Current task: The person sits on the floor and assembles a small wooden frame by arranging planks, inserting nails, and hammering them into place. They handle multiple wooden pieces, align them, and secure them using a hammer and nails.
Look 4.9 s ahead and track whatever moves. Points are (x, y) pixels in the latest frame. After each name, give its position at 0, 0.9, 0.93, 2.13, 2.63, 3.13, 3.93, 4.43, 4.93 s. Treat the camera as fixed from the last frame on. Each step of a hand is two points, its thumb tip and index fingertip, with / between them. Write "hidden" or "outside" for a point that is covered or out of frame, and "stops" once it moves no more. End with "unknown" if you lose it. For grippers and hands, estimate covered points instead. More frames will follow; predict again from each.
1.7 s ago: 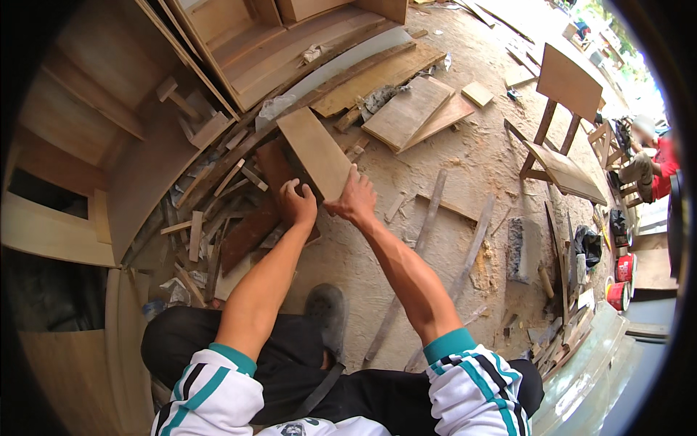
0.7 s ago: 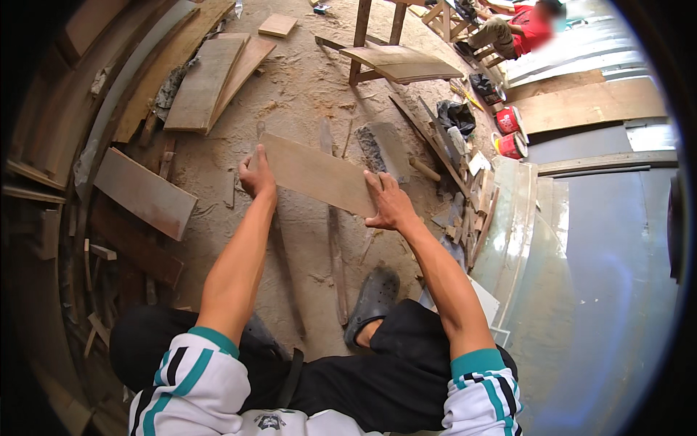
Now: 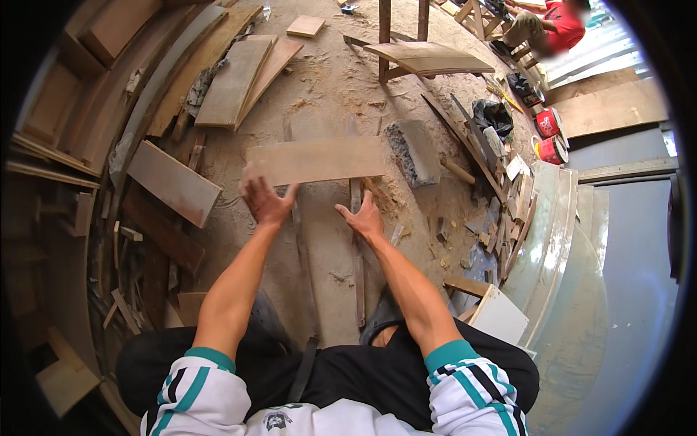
light rectangular plywood board: (315, 160) (317, 175) (318, 174) (309, 176) (316, 177) (319, 177) stops
long dark wooden strip: (301, 234) (301, 234) (301, 234) (289, 247) (292, 236) stops
left hand: (291, 185)/(256, 164) (301, 213)/(286, 179) (300, 212)/(282, 179) (289, 219)/(257, 199) (262, 171)/(235, 168) (304, 150)/(286, 128) (300, 149)/(285, 129) (302, 150)/(285, 129) (280, 150)/(256, 138)
right hand: (344, 206)/(371, 190) (351, 236)/(368, 217) (351, 235)/(369, 218) (343, 214)/(351, 218) (385, 188)/(390, 203) (347, 224)/(364, 221) (351, 221)/(363, 216) (352, 222)/(363, 217) (369, 198)/(386, 209)

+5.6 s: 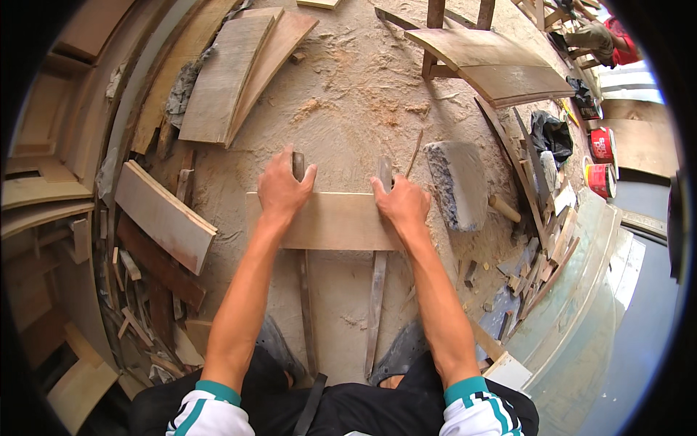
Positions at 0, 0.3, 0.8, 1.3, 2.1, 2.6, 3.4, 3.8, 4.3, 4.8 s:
light rectangular plywood board: (325, 221) (323, 221) (322, 221) (321, 223) (337, 253) (328, 259) (331, 265) stops
long dark wooden strip: (304, 267) (303, 266) (303, 266) (303, 267) (306, 287) (304, 295) (306, 295) (302, 301) stops
long dark wooden strip: (379, 267) (379, 266) (381, 267) (379, 268) (380, 284) (381, 288) (390, 295) (386, 299) (390, 298) (370, 300)
left hand: (310, 169)/(291, 148) (305, 173)/(294, 150) (306, 174)/(295, 152) (306, 177)/(295, 155) (292, 193)/(271, 188) (303, 185)/(277, 181) (311, 187)/(292, 174) (302, 186)/(281, 172) (311, 182)/(293, 178) (311, 186)/(293, 183)
right hand: (378, 182)/(395, 188) (379, 184)/(392, 189) (381, 184)/(392, 193) (381, 179)/(392, 189) (385, 198)/(406, 196) (371, 216)/(399, 188) (380, 222)/(400, 194) (370, 223)/(391, 192) (375, 207)/(398, 192) (372, 210)/(396, 197)

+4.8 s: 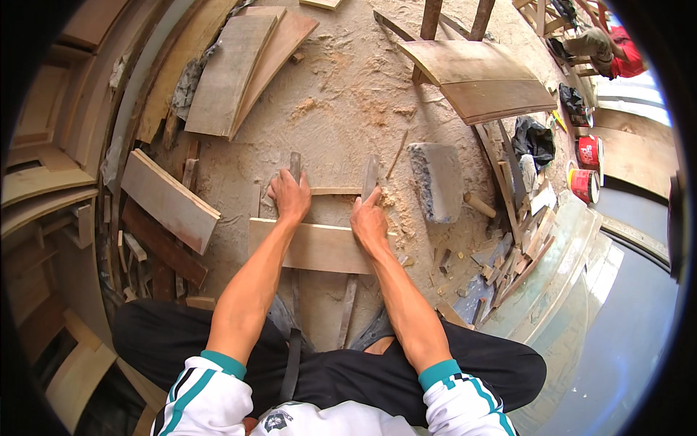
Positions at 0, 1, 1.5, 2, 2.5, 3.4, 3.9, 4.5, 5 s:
light rectangular plywood board: (318, 246) (318, 246) (318, 246) (330, 227) (329, 193) (334, 193) stops
long dark wooden strip: (294, 275) (301, 276) (299, 258) stops
long dark wooden strip: (353, 278) (368, 278) (371, 260) stops
left hand: (305, 176)/(289, 173) (305, 176)/(289, 172) (280, 185)/(260, 180) (273, 188)/(265, 197) (276, 165)/(262, 162) (312, 176)/(285, 156) (313, 176)/(286, 159) (313, 177)/(286, 157) (310, 172)/(319, 151)
right hand: (359, 200)/(381, 188) (361, 200)/(381, 187) (370, 201)/(395, 193) (387, 191)/(400, 194) (382, 166)/(397, 161) (359, 186)/(381, 162) (359, 186)/(382, 160) (356, 188)/(390, 158) (367, 181)/(391, 153)

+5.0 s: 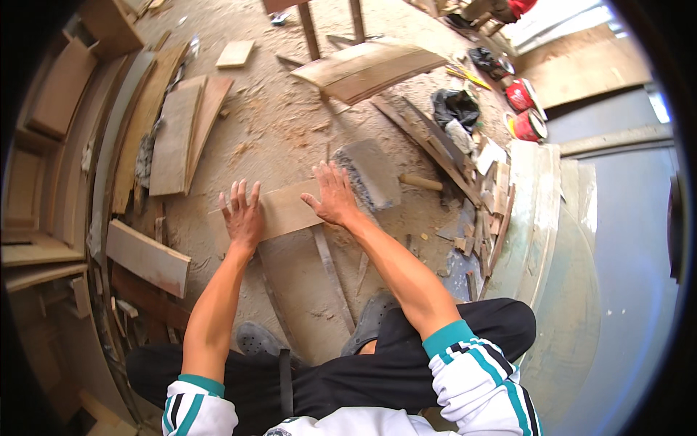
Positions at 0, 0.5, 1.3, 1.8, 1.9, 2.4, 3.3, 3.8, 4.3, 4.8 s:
left hand: (257, 205)/(258, 185) (357, 185)/(351, 160) (397, 167)/(389, 154) stops
right hand: (305, 197)/(320, 168) (384, 191)/(388, 178) (454, 124)/(453, 125) (454, 118)/(455, 120) (453, 118)/(455, 120) (448, 121)/(450, 123) (450, 118)/(452, 118) (453, 119)/(454, 120) (449, 120)/(452, 120) (450, 114)/(452, 114)

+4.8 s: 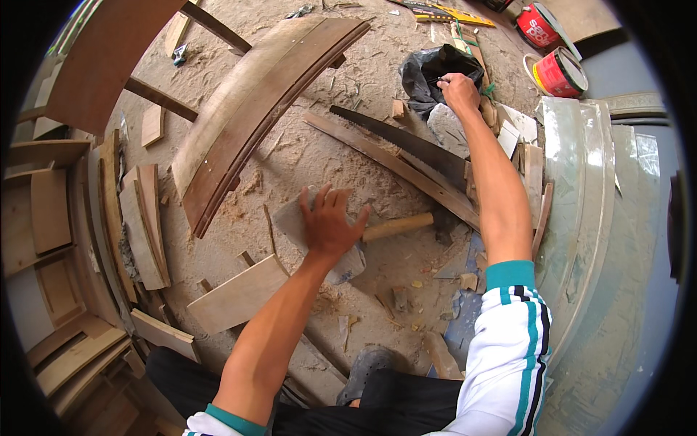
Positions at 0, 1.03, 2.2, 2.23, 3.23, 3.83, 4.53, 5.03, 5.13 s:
small bunch of nails: (443, 81) (344, 195) (329, 208) (327, 208) (307, 230) stops
single metal nail: hidden hidden hidden hidden hidden (277, 270) (279, 266) (263, 265) (263, 264)
left hand: (366, 208)/(348, 190) (341, 216)/(323, 194) (245, 313)/(240, 300) (245, 314)/(239, 300) (257, 281)/(232, 265) (259, 281)/(238, 269) (260, 282)/(241, 270) (254, 282)/(243, 272) (254, 284)/(244, 276)
right hand: (439, 82)/(444, 80) (343, 197)/(348, 186) (330, 202)/(332, 192) (329, 204)/(330, 194) (310, 221)/(314, 209) (271, 272)/(275, 265) (272, 268)/(276, 262) (261, 267)/(262, 260) (260, 269)/(262, 262)

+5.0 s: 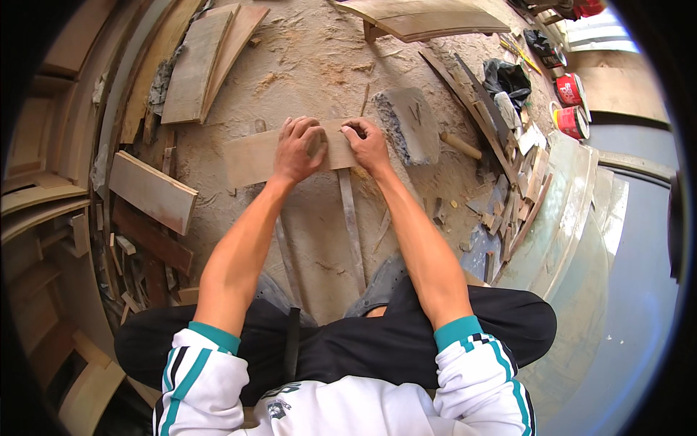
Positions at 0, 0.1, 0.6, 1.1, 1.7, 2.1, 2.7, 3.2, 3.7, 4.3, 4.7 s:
wooden-handled claw hammer: (464, 147) (464, 147) (464, 147) (464, 147) (472, 172) (418, 187) (353, 155) (354, 157) (352, 159) (357, 157) (368, 161)
single metal nail: (346, 129) (346, 128) (335, 133) (333, 129) (318, 119) (325, 118) (326, 121) (329, 125) (325, 127) (330, 124) (331, 121)
left hand: (324, 143)/(322, 127) (321, 146)/(320, 132) (336, 140)/(335, 130) (335, 132)/(334, 126) (321, 120)/(319, 118) (328, 120)/(325, 117) (328, 125)/(325, 121) (327, 129)/(325, 121) (326, 130)/(326, 123) (330, 128)/(328, 122) (332, 126)/(330, 120)
right hand: (346, 128)/(345, 126) (344, 130)/(343, 128) (339, 133)/(340, 131) (450, 122)/(449, 130) (474, 156)/(474, 159) (426, 155)/(419, 170) (342, 137)/(344, 142) (340, 143)/(343, 147) (338, 146)/(341, 151) (342, 141)/(342, 150) (357, 145)/(360, 151)

